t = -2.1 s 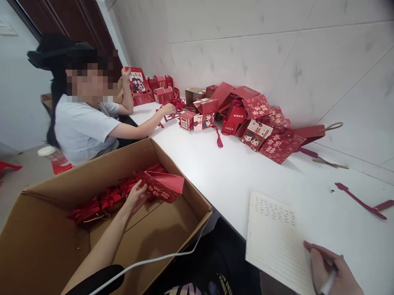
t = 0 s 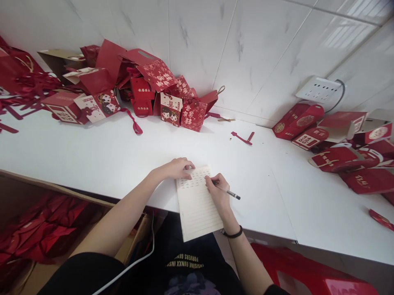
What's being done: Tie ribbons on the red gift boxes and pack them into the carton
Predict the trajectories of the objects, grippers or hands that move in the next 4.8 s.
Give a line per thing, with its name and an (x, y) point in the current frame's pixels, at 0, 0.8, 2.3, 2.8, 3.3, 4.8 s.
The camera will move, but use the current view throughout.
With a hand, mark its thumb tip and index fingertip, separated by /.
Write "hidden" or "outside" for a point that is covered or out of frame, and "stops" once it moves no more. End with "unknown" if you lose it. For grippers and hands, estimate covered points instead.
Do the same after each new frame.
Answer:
red gift box with cartoon couple: (171, 109) (171, 109) (171, 109) (168, 117) (163, 129) (158, 202)
ballpoint pen: (228, 192) (223, 185) hidden hidden (234, 198) (181, 192)
lined paper notepad: (199, 202) (199, 203) (208, 203) stops
left hand: (190, 178)/(195, 170) (190, 178)/(194, 170) (161, 134)/(161, 127) unknown

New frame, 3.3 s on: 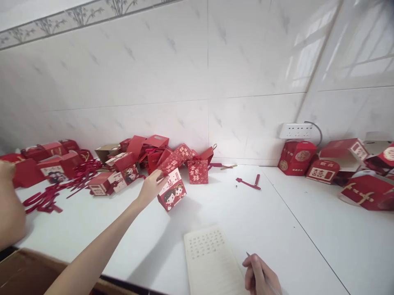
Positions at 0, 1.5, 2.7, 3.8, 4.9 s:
red gift box with cartoon couple: (172, 191) (163, 278) (163, 280) outside outside
ballpoint pen: (259, 270) (188, 262) (192, 271) (254, 270) (253, 270)
left hand: (167, 178)/(163, 181) (163, 244)/(175, 231) (163, 251)/(174, 237) outside outside
right hand: (249, 250)/(243, 267) (171, 244)/(179, 246) (172, 249)/(185, 254) (242, 259)/(246, 256) (241, 260)/(243, 255)

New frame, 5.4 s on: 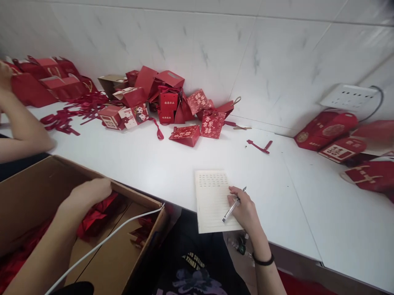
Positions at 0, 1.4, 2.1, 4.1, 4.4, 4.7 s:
red floral gift box: (185, 135) (185, 135) (185, 135) (182, 135) (196, 138) (207, 154)
ballpoint pen: (234, 205) (246, 192) (242, 187) hidden (247, 203) (233, 157)
left hand: (110, 188)/(110, 193) (209, 178)/(208, 172) (210, 178)/(208, 173) (179, 132)/(180, 135) (189, 142)/(188, 142) (197, 154)/(196, 151)
right hand: (230, 196)/(229, 192) (227, 178)/(232, 187) (227, 182)/(234, 190) unknown

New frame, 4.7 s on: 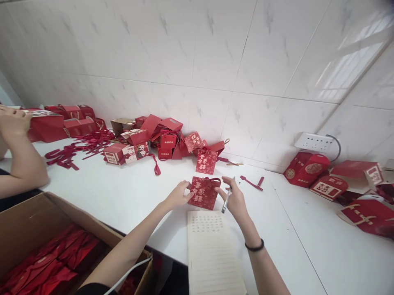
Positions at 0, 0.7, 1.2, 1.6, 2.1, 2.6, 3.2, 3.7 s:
ballpoint pen: (228, 196) (214, 183) (217, 189) stops
left hand: (193, 192)/(193, 189) (202, 181)/(201, 181) (200, 185)/(208, 177) stops
right hand: (217, 187)/(221, 181) (204, 173)/(208, 176) (209, 181)/(207, 180) (210, 181)/(207, 181) stops

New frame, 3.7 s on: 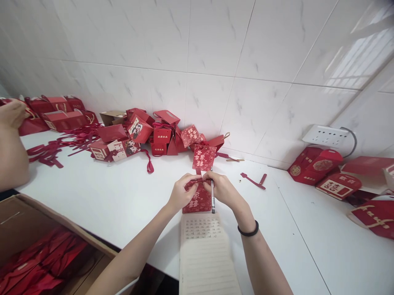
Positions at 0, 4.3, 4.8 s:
ballpoint pen: (212, 193) hidden (283, 269)
left hand: (196, 184)/(202, 177) (133, 206)/(136, 204) (194, 208)/(193, 212)

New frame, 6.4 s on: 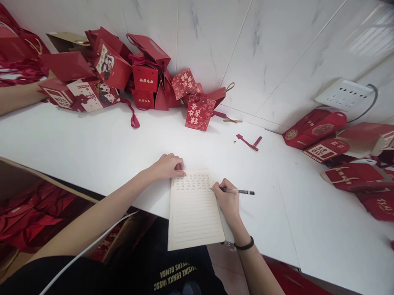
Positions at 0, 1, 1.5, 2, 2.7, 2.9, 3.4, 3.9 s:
red floral gift box: (199, 112) (199, 112) (198, 112) (183, 131) (126, 206) (126, 195) (122, 189) (124, 186)
ballpoint pen: (234, 191) hidden hidden (207, 212) (161, 204) (168, 192) (160, 183) (160, 182)
left hand: (184, 174)/(180, 173) (174, 144)/(173, 139) (191, 103)/(192, 99) unknown

